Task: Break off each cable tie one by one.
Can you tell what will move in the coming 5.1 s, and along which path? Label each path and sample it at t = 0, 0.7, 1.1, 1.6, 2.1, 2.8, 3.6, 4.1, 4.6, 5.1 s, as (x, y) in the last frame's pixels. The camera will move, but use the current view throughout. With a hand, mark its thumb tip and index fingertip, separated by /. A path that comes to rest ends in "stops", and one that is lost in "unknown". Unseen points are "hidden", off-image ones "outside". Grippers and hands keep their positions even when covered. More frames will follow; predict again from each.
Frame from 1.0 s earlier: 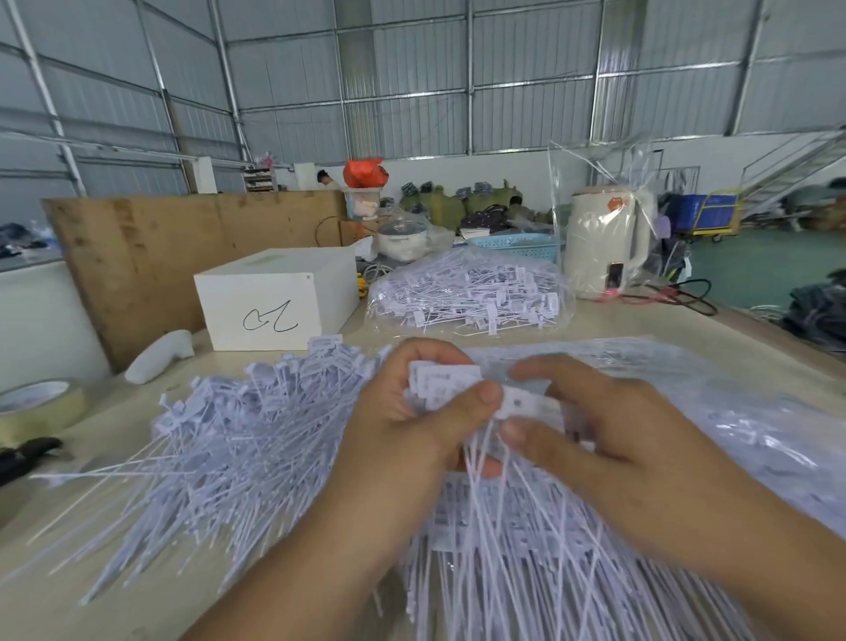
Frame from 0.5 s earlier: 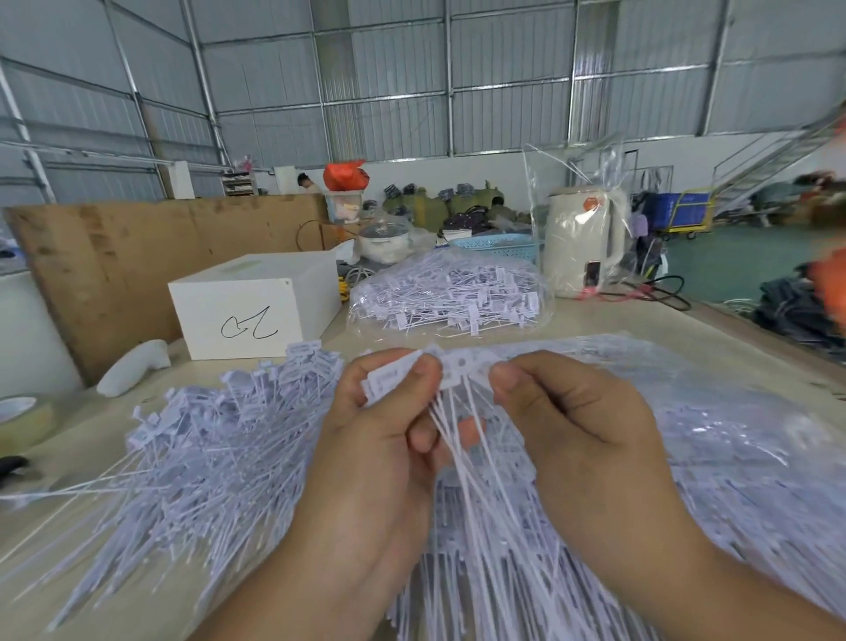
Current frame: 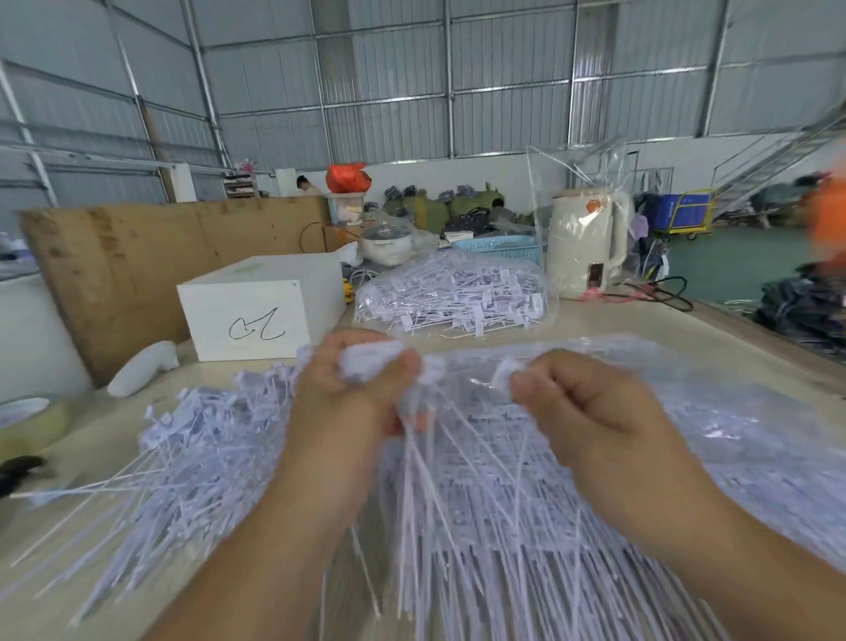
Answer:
bunch of white cable ties: (412, 423) (464, 442) (479, 442) (456, 418) (491, 428) (476, 423) (477, 420) (448, 391) (380, 361) (356, 412)
left hand: (419, 355)/(393, 349) (491, 414)/(471, 381) (507, 416)/(485, 390) (462, 380)/(435, 373) (540, 473)/(512, 398) (513, 449)/(492, 385) (524, 447)/(509, 367) (483, 402)/(429, 341) (414, 344)/(432, 386) (359, 385)/(317, 355)
right hand: (517, 370)/(526, 401) (497, 430)/(484, 457) (492, 417)/(484, 454) (614, 297)/(611, 364) (519, 382)/(519, 383) (491, 392)/(491, 383) (485, 375)/(489, 375) unknown

